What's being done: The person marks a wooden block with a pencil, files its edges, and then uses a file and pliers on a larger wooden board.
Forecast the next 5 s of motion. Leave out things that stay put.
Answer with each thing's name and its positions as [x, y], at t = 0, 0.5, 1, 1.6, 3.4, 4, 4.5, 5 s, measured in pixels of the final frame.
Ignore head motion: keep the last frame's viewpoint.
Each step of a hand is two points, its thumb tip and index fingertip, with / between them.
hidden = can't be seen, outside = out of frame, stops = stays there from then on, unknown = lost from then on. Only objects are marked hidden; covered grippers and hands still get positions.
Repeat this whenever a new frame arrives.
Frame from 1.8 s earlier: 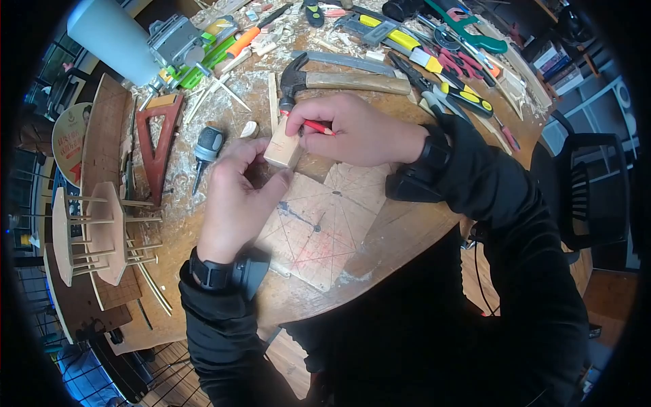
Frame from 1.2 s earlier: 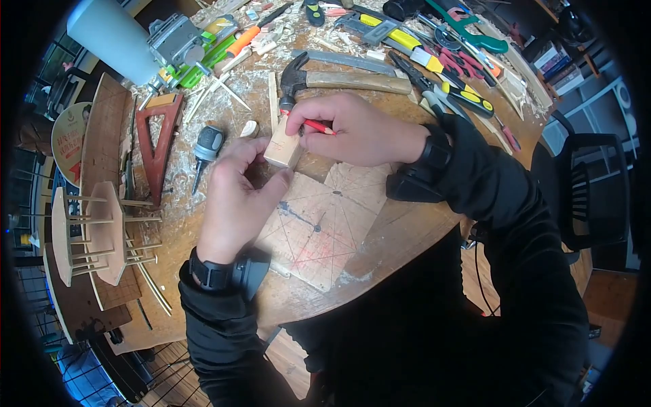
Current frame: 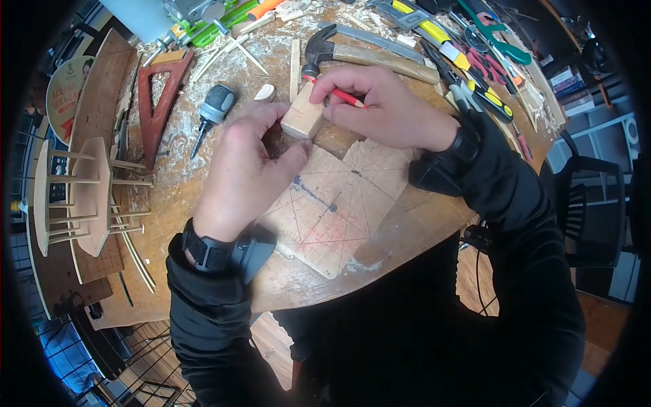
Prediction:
red pencil: [342, 95] [343, 95] [342, 95] [341, 94] [328, 105] stops
right hand: [326, 110]/[317, 104] [330, 114]/[318, 106] [330, 113]/[319, 103] [330, 113]/[317, 103] [329, 123]/[318, 111] stops

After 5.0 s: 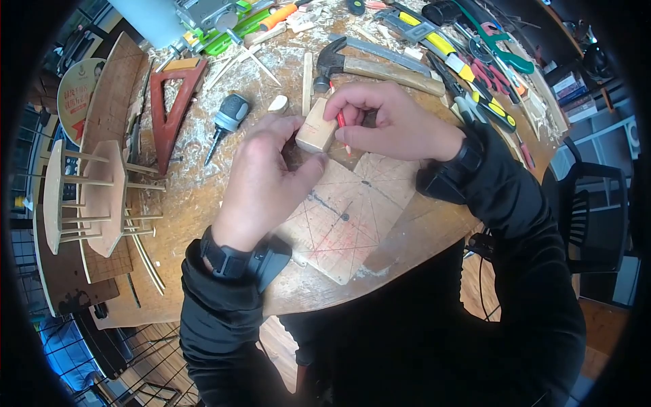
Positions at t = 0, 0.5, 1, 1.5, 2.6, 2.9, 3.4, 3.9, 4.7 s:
left hand: [315, 158]/[303, 123] [316, 159]/[302, 124] [316, 161]/[301, 123] [318, 161]/[299, 118] [318, 165]/[301, 123] [318, 165]/[301, 124] [322, 169]/[302, 126] stops

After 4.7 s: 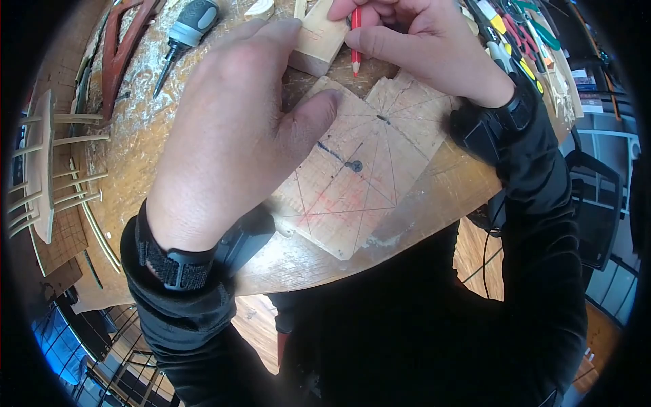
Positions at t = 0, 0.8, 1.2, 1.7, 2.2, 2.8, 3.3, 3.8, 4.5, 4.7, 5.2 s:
left hand: [320, 95]/[299, 29] [321, 94]/[299, 27] [322, 94]/[298, 30] [323, 97]/[298, 30] [328, 97]/[302, 24] [324, 100]/[301, 29] [327, 101]/[299, 28] [317, 88]/[296, 26] [325, 96]/[303, 21] [328, 97]/[309, 18] [324, 94]/[308, 17]

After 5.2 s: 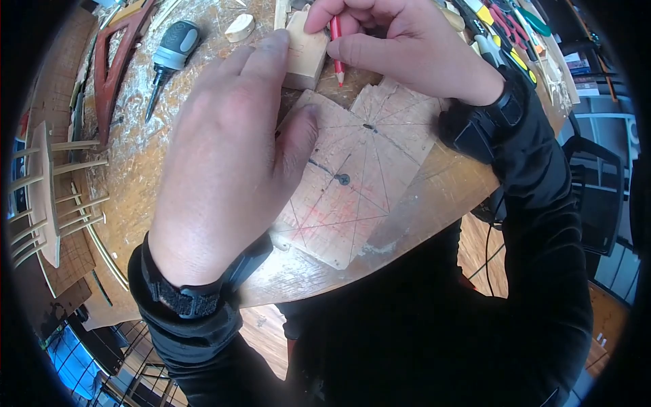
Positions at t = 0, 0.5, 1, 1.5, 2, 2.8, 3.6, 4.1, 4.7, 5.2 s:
left hand: [307, 109]/[284, 33] [305, 122]/[303, 39] [308, 123]/[302, 40] [318, 131]/[310, 44] [321, 134]/[310, 44] [323, 140]/[310, 52] [320, 137]/[310, 53] stops

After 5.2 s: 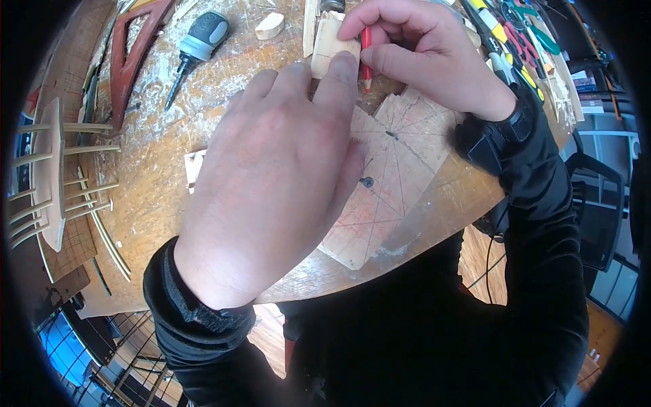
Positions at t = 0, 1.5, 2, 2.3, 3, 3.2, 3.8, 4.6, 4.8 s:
small wooden block: [334, 47] [334, 45] [336, 44] [325, 38] [321, 46] stops
red pencil: [366, 44] outside [399, 16] [406, 13] [387, 26] [389, 23] [389, 30] [401, 20] [399, 14]
left hand: [344, 143]/[344, 57] [337, 87]/[308, 48] [353, 87]/[310, 50] [326, 73]/[309, 38] [315, 77]/[314, 28] [317, 78]/[316, 28] [320, 76]/[314, 26] [314, 82]/[310, 29] [318, 83]/[311, 31]
right hand: [366, 60]/[346, 45] [373, 10]/[353, 6] [362, 32]/[350, 27] [372, 24]/[365, 15] [362, 41]/[351, 29] [362, 36]/[356, 27] [361, 46]/[351, 32] [371, 34]/[366, 22] [367, 26]/[353, 13]

